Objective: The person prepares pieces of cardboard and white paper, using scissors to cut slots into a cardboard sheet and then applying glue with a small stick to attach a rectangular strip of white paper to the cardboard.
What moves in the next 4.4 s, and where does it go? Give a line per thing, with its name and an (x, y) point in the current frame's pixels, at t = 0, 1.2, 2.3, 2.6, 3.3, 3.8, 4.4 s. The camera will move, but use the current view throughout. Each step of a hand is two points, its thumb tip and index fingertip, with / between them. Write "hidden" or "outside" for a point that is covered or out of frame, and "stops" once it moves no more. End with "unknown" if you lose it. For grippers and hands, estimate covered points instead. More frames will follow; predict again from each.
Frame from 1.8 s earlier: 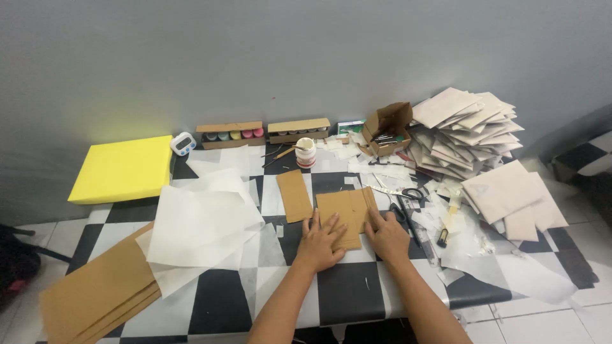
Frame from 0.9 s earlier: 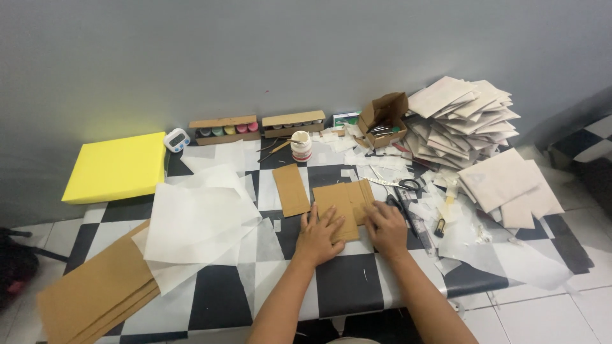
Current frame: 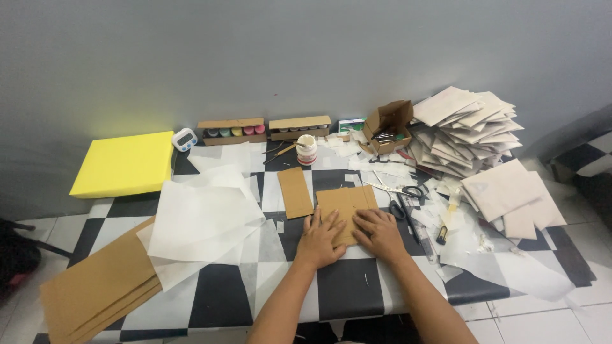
left hand: (345, 247)/(344, 223) (345, 236)/(345, 223) (319, 213)/(315, 208) (324, 208)/(311, 209) (323, 209)/(317, 209) (321, 214)/(319, 215) (321, 214)/(320, 212)
right hand: (353, 231)/(353, 220) (357, 228)/(357, 221) (357, 230)/(357, 219) (357, 227)/(355, 219) (358, 229)/(356, 219) (358, 228)/(355, 219) (364, 224)/(359, 218)

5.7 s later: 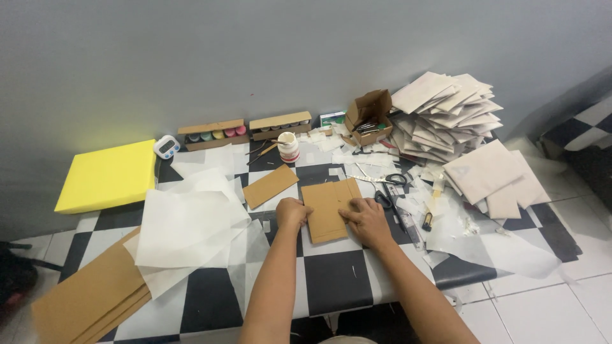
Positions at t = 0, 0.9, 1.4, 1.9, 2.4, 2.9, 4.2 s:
rectangular cardboard template: (323, 213) (324, 185) hidden hidden hidden hidden (322, 206)
creased cardboard sheet: (347, 198) (336, 193) (340, 199) (338, 197) (336, 197) (334, 199) (345, 198)
left hand: (307, 213)/(302, 205) (314, 180)/(302, 178) (324, 183)/(323, 178) (321, 182)/(323, 178) (318, 181)/(321, 180) (313, 182)/(317, 179) (325, 215)/(324, 204)
right hand: (347, 217)/(341, 214) (358, 206)/(346, 196) (357, 197)/(356, 193) (358, 194)/(360, 198) (357, 194)/(358, 198) (348, 201)/(349, 196) (346, 223)/(341, 223)

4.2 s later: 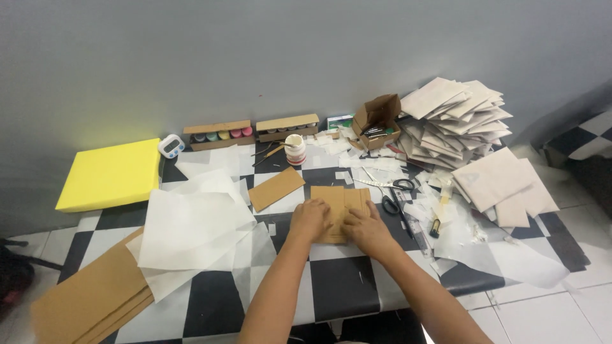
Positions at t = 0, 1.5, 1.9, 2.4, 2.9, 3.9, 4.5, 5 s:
rectangular cardboard template: (328, 211) (328, 213) (325, 212) (326, 212) (326, 212) (327, 210) (300, 197) (275, 204)
creased cardboard sheet: (354, 204) (350, 205) (350, 205) (350, 205) (350, 205) (350, 205) (350, 205) (344, 211)
black pen: (402, 213) (390, 199) (357, 197) (357, 222) (377, 213) (354, 188) (361, 173) (361, 173)
black-handled scissors: (387, 188) (387, 188) (387, 188) (387, 188) (387, 188) (387, 188) (385, 189) (398, 199)
left hand: (330, 220)/(329, 209) (327, 222)/(331, 214) (327, 220)/(331, 214) (327, 222)/(329, 212) (330, 227)/(334, 210) (335, 234)/(334, 210) (323, 225)/(308, 198) (328, 221)/(309, 207)
right hand: (352, 229)/(347, 228) (376, 203)/(376, 197) (349, 198)/(346, 194) (350, 221)/(349, 218) (363, 216)/(366, 214) (342, 195)/(342, 195) (380, 202)/(386, 185) (397, 213)/(402, 198)

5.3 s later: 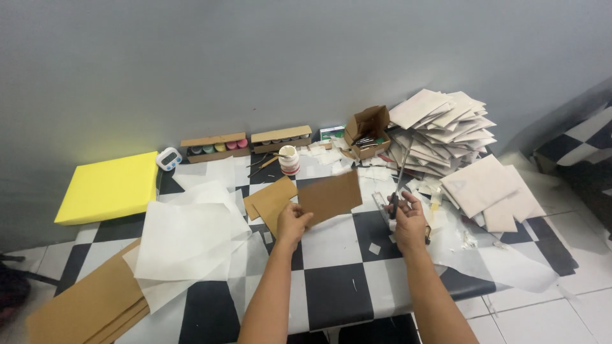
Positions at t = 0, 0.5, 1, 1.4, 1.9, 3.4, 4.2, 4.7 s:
creased cardboard sheet: (330, 198) (325, 200) (283, 169) (293, 168) (295, 167) (323, 173) (332, 173) (335, 176)
black-handled scissors: (396, 191) (365, 192) (338, 206) (316, 212) (316, 209) (336, 205) (345, 206) (350, 208)
left hand: (312, 214)/(305, 209) (306, 207)/(302, 202) (286, 189)/(280, 186) (298, 192)/(289, 191) (300, 192)/(292, 191) (325, 201)/(320, 198) (331, 200)/(328, 195) (336, 201)/(332, 196)
right hand: (388, 204)/(401, 193) (343, 204)/(360, 191) (329, 221)/(334, 209) (313, 235)/(315, 219) (315, 231)/(318, 221) (327, 221)/(335, 220) (331, 218)/(341, 219) (337, 214)/(344, 203)

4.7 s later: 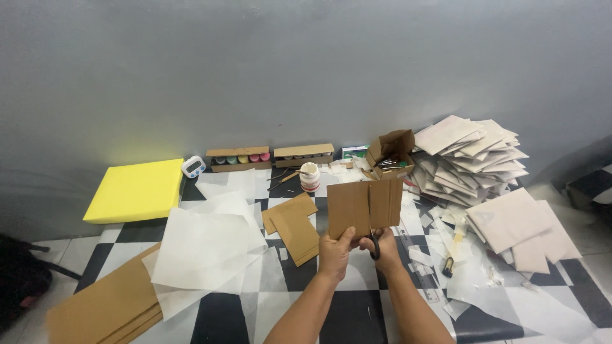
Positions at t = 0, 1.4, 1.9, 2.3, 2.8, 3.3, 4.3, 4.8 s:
creased cardboard sheet: (364, 207) (310, 186) (322, 186) (332, 192) (335, 192) (334, 193) (292, 217) (291, 220)
black-handled scissors: (373, 236) (376, 221) (345, 242) (345, 239) (347, 238) (347, 239) (403, 220) (407, 217)
left hand: (356, 224)/(353, 219) (314, 208)/(307, 204) (319, 209)/(312, 202) (329, 215)/(323, 212) (331, 214)/(329, 210) (332, 217)/(329, 212) (315, 249)/(303, 230) (322, 233)/(326, 238)
right hand: (356, 238)/(363, 226) (365, 227)/(362, 222) (329, 258)/(331, 250) (329, 252)/(336, 247) (333, 253)/(339, 247) (335, 254)/(340, 248) (405, 231)/(417, 209) (349, 228)/(349, 236)

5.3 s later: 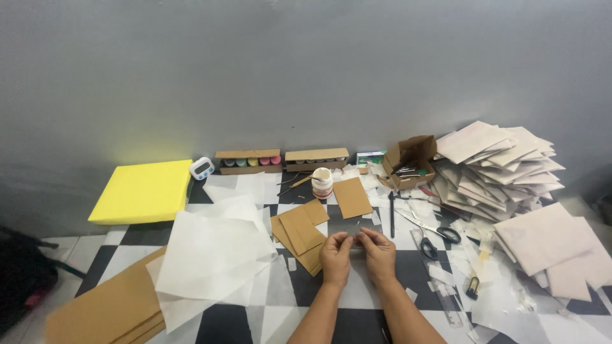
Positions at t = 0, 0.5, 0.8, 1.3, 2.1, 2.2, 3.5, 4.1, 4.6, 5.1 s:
rectangular cardboard template: (306, 251) (306, 251) (306, 251) (306, 251) (306, 251) (306, 251) (317, 249) (317, 241) (319, 244) (311, 235)
creased cardboard sheet: (301, 230) (301, 230) (301, 230) (301, 230) (301, 230) (301, 230) (301, 230) (299, 226) (303, 227) (289, 222)
small translucent white paper: (354, 239) (357, 231) (356, 230) (356, 229) (356, 232) (356, 232) (366, 259) (359, 250) (353, 243) (369, 255)
left hand: (350, 237)/(347, 236) (358, 235)/(355, 234) (351, 233)/(357, 239) (351, 233)/(353, 242) (352, 239)/(353, 237) (351, 238)/(352, 234) (330, 282)/(321, 258) (324, 245)/(288, 226) (308, 248)/(301, 223) (301, 249)/(302, 229)
right hand: (360, 235)/(361, 229) (360, 233)/(364, 227) (358, 235)/(358, 231) (359, 233)/(357, 230) (358, 235)/(354, 232) (359, 235)/(355, 232) (394, 272)/(397, 265) (357, 268)/(367, 243) (359, 275)/(358, 264) (374, 261)/(366, 250)

